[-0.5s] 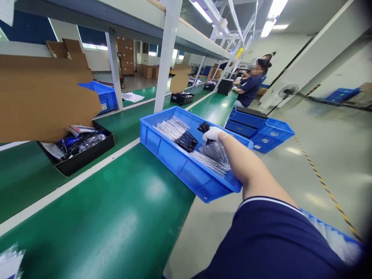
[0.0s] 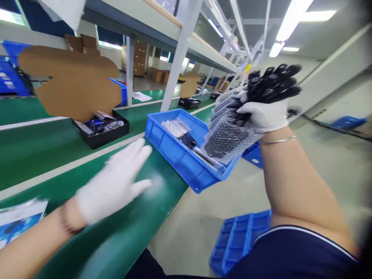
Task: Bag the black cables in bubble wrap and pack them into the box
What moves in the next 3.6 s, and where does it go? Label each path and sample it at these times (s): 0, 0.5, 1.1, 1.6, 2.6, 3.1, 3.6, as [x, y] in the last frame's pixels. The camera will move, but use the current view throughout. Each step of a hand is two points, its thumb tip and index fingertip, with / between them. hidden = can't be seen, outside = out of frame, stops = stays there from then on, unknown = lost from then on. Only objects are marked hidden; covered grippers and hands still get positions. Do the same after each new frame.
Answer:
bunch of bubble-wrapped black cables: [244, 115] [94, 156] [99, 176] [110, 164] stops
bubble-wrapped black cable: hidden hidden hidden [6, 181] [7, 189] outside [1, 137]
left hand: [150, 184]/[149, 149] [152, 162]/[140, 155] [101, 260]/[108, 229] [12, 179]/[36, 171] [5, 189]/[27, 181] unknown
right hand: [234, 108]/[246, 100] [113, 167]/[108, 171] [93, 181]/[82, 184] [12, 185]/[9, 184] [17, 192]/[10, 190] outside [0, 168]/[16, 155]

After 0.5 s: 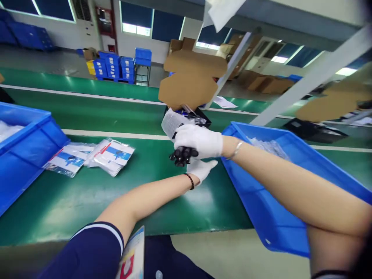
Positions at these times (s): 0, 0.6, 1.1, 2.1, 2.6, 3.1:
bunch of bubble-wrapped black cables: [179, 136] [168, 154] [180, 149] stops
bubble-wrapped black cable: hidden hidden [132, 128] [129, 132] [102, 143] [144, 103]
left hand: [221, 169]/[206, 157] [160, 208]/[166, 194] [135, 128]/[141, 130] [129, 132]/[135, 134] unknown
right hand: [186, 152]/[182, 153] [161, 155]/[153, 153] [136, 131]/[134, 130] [132, 136]/[130, 134] [121, 132]/[124, 122] [139, 119]/[142, 115]

